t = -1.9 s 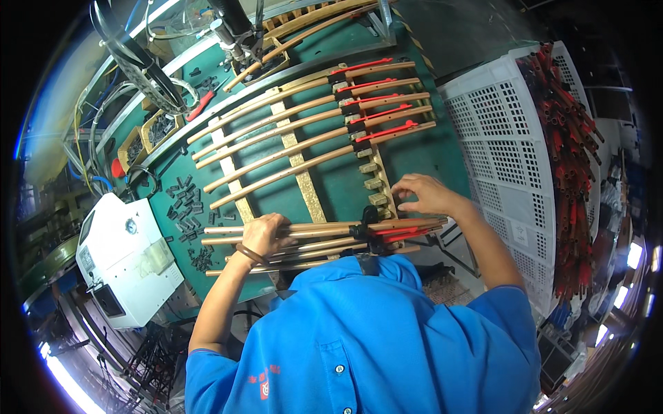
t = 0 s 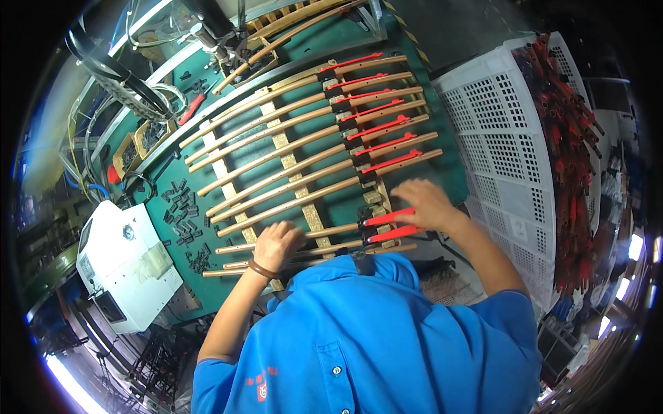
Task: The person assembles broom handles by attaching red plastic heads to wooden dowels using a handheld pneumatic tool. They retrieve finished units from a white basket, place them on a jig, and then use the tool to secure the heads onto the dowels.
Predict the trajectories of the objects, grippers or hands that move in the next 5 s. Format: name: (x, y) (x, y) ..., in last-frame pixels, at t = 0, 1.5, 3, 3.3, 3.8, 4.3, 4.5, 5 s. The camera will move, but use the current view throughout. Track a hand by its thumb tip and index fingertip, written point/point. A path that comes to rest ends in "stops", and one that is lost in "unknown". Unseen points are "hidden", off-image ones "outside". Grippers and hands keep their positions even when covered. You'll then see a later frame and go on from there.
copper-colored rod with red lever: (311, 263) (311, 263) (346, 251) (344, 233) stops
copper-colored rod with red lever: (321, 249) (324, 248) (339, 216) stops
copper-colored rod with red lever: (326, 232) (334, 204) stops
left hand: (294, 239)/(301, 226) (294, 259)/(294, 249) (301, 262)/(307, 251) (303, 247)/(306, 237) (314, 221)/(300, 199) (290, 165)/(269, 140) (277, 156)/(271, 134) (416, 299)/(433, 288)
right hand: (400, 216)/(396, 191) (407, 232)/(397, 226) (431, 239)/(425, 224) (429, 213)/(423, 203) (376, 189)/(379, 160) (370, 222)/(385, 201) (365, 286)/(371, 273) (399, 349)/(400, 347)

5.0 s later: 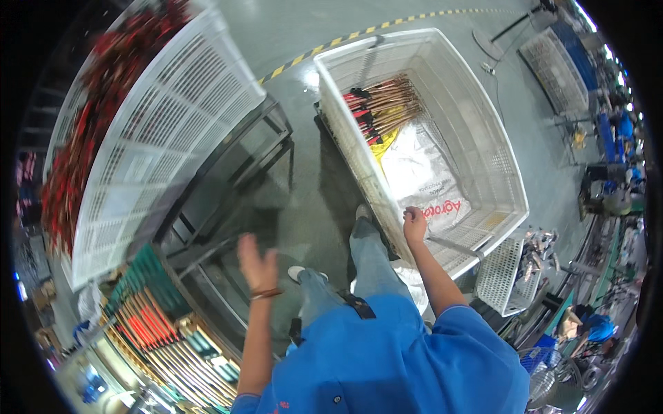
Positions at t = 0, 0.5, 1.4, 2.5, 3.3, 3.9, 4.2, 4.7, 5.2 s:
copper-colored rod with red lever: hidden hidden (419, 116) (206, 350) (212, 364) stops
left hand: (271, 253)/(251, 235) (346, 137)/(331, 135) (352, 141)/(335, 140) (248, 400)/(246, 396) (229, 376)/(223, 386) (192, 385)/(187, 394) (184, 378)/(180, 383) (185, 379)/(181, 383) (246, 405)/outside
right hand: (409, 212)/(406, 209) (378, 178)/(377, 179) (414, 161)/(425, 154) (185, 325)/(177, 332) (184, 330)/(173, 334) (167, 343)/(155, 346) (152, 349)/(142, 352) (150, 339)/(140, 341) (217, 409)/outside

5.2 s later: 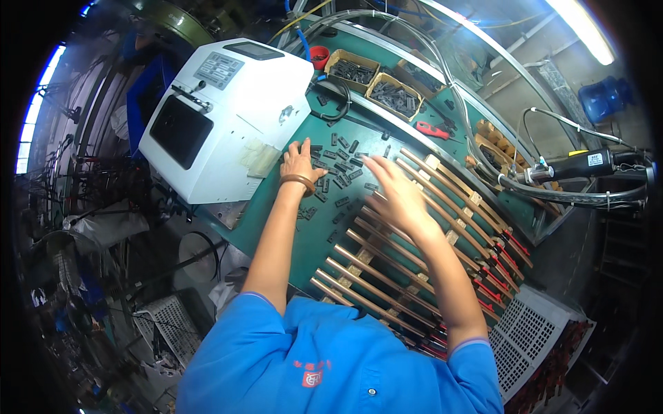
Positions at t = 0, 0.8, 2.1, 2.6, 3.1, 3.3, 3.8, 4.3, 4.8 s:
black pneumatic screwdriver with hoses: (575, 166) (575, 166) (575, 166) (575, 166) (575, 166) (575, 166) (575, 166) (566, 198) (571, 195)
handful of small black plastic clips: hidden (344, 151) (374, 253) (411, 281) (405, 280) (410, 272) (422, 232) (440, 196) hidden
left hand: (322, 170)/(306, 138) (340, 154)/(336, 150) (391, 231)/(395, 232) (419, 277)/(419, 275) (421, 269)/(416, 279) (421, 263)/(419, 265) (425, 226)/(424, 228) (441, 199)/(444, 190) (452, 194)/(453, 189)
right hand: (372, 197)/(368, 159) (344, 160)/(347, 145) (435, 246)/(430, 226) (418, 291)/(424, 275) (411, 292)/(419, 276) (416, 276)/(437, 272) (553, 206)/(571, 204) (561, 175)/(569, 172) (557, 173)/(569, 173)

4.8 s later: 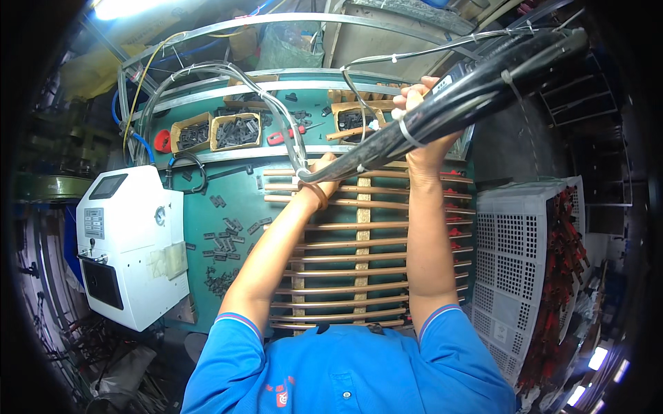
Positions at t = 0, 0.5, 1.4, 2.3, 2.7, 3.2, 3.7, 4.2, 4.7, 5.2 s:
black pneumatic screwdriver with hoses: (440, 98) (433, 110) (426, 116) (412, 132) (430, 107) (451, 138) (451, 152) (448, 152) (447, 149) (439, 147)
handful of small black plastic clips: hidden hidden hidden hidden hidden (328, 229) (337, 219) (331, 221) (358, 334) (340, 193)
left hand: (343, 174)/(342, 169) (345, 173)/(345, 167) (345, 173)/(345, 167) (342, 170)/(339, 164) (344, 164)/(340, 156) (330, 209)/(333, 200) (338, 192)/(336, 203) (342, 199)/(337, 206) (367, 353)/(368, 341) (344, 198)/(344, 190)
right hand: (408, 90)/(424, 78) (386, 105)/(403, 99) (386, 110)/(404, 97) (374, 142)/(381, 120) (394, 96)/(409, 85) (446, 115)/(458, 102) (445, 131)/(462, 115) (443, 131)/(460, 117) (443, 128)/(459, 113) (433, 128)/(449, 116)

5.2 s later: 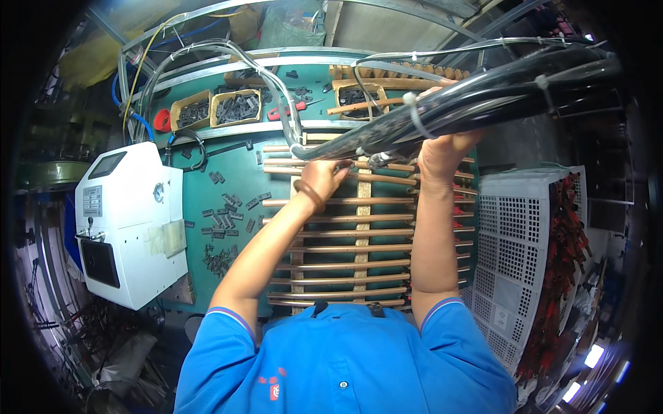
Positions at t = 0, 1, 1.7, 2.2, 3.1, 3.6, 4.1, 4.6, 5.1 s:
black pneumatic screwdriver with hoses: (440, 122) (437, 107) (423, 114) (412, 120) (442, 153) (445, 159) (470, 124) (472, 128) (464, 132)
handful of small black plastic clips: (340, 168) hidden hidden hidden (332, 209) (334, 200) (334, 197) (340, 323) (336, 302)
left hand: (344, 173)/(344, 165) (349, 158)/(346, 158) (349, 166)/(346, 160) (349, 167)/(342, 153) (329, 191)/(340, 186) (348, 203)/(345, 193) (346, 208)/(345, 199) (345, 338)/(360, 329) (339, 309)/(345, 302)
right hand: (433, 95)/(449, 84) (401, 101)/(421, 91) (381, 118)/(400, 101) (394, 121)/(400, 110) (437, 120)/(451, 106) (442, 124)/(451, 119) (433, 122)/(449, 108) (440, 130)/(457, 118) (443, 131)/(456, 107)

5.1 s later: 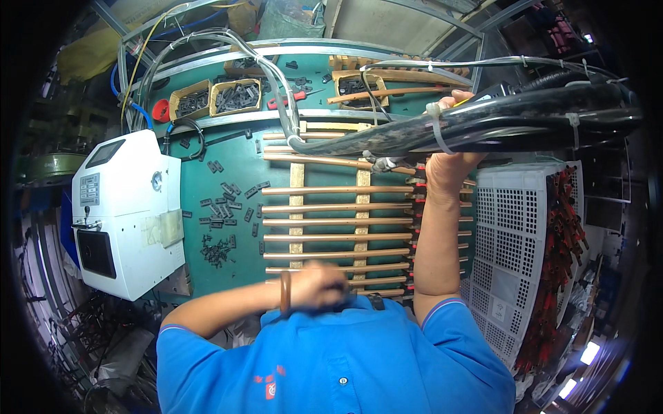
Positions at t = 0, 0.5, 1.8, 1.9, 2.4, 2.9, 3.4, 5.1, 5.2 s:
black pneumatic screwdriver with hoses: (464, 116) (451, 109) (433, 119) (431, 121) (420, 117) (406, 128) (409, 116) (448, 168) (449, 168)
handful of small black plastic clips: (337, 291) hidden hidden hidden hidden hidden hidden (330, 207) (331, 207)
left hand: (339, 298)/(346, 291) (343, 170)/(346, 154) (349, 171)/(352, 163) (346, 170)/(348, 162) (346, 168)/(342, 163) (347, 164)/(348, 157) (350, 162)/(348, 153) (340, 199)/(342, 192) (342, 197)/(342, 190)
right hand: (444, 113)/(456, 92) (417, 107)/(427, 98) (404, 114)/(419, 97) (420, 117)/(420, 96) (398, 121)/(403, 101) (370, 125)/(388, 109) (382, 127)/(391, 108) (444, 141)/(467, 132) (443, 142)/(465, 132)

